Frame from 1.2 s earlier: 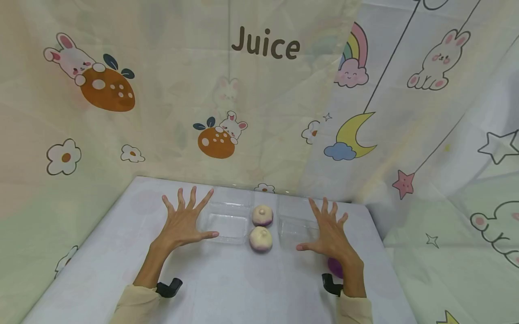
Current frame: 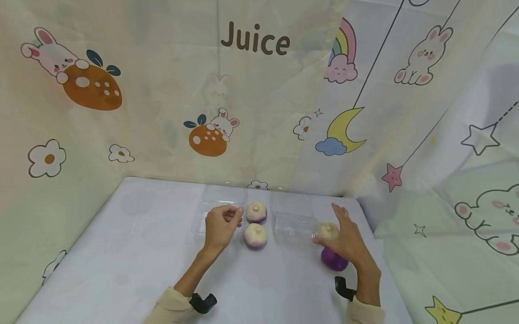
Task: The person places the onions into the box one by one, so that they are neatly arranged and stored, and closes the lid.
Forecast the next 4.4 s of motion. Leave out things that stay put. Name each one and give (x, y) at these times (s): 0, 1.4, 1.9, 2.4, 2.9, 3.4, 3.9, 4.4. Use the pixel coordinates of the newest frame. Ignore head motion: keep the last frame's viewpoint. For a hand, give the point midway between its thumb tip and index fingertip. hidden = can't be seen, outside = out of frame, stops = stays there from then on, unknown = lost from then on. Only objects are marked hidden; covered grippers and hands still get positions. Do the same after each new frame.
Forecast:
left hand: (244, 213) (277, 222) (280, 222) (280, 225) (280, 230) (281, 236) (280, 242) (280, 246)
right hand: (326, 222) (340, 245) (341, 252) (340, 257) stops

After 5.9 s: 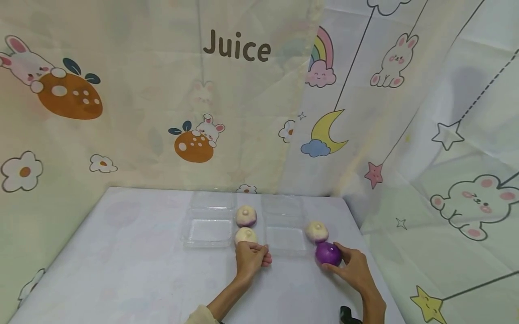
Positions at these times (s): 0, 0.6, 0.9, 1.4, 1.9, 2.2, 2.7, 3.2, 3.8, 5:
purple onion: (328, 255) (330, 254) (333, 254) (334, 252) (334, 249) (334, 246) (330, 245) (328, 244) (324, 241) (316, 238)
right hand: (332, 255) (334, 254) (336, 254) (337, 252) (337, 249) (337, 247) (334, 246) (331, 245) (327, 241) (318, 239)

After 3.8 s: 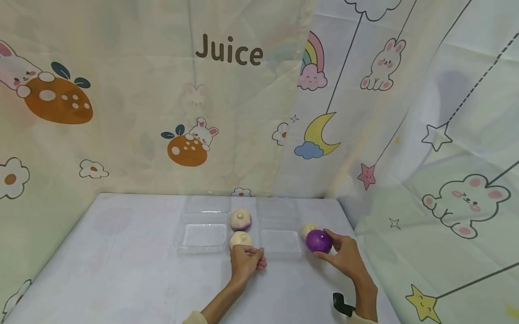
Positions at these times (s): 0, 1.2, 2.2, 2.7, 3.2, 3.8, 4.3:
purple onion: (319, 242) (310, 239) (298, 238) (292, 238) (288, 238) (281, 238) (280, 238)
right hand: (322, 243) (313, 241) (300, 240) (294, 239) (289, 239) (283, 240) (281, 239)

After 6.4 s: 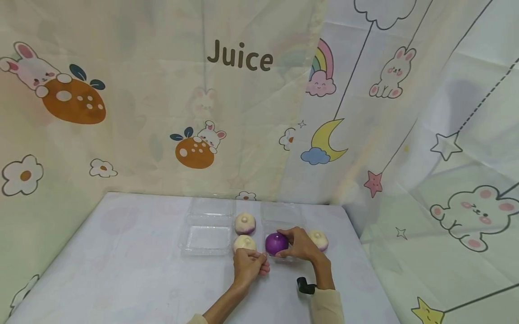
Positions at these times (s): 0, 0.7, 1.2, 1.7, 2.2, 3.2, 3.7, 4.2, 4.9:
right hand: (278, 245) (278, 245) (278, 245) (278, 244) (281, 243) (293, 237) (296, 235) (302, 235) (311, 234)

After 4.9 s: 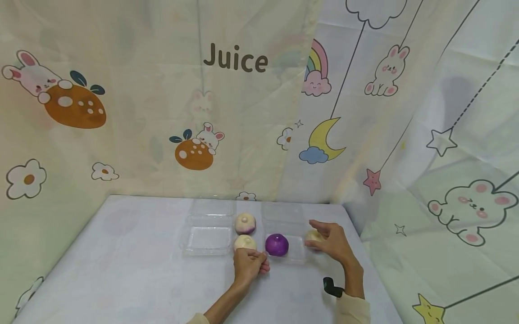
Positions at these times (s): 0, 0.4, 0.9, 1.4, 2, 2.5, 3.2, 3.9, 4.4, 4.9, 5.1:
right hand: (310, 233) (313, 234) (318, 234) (321, 237) stops

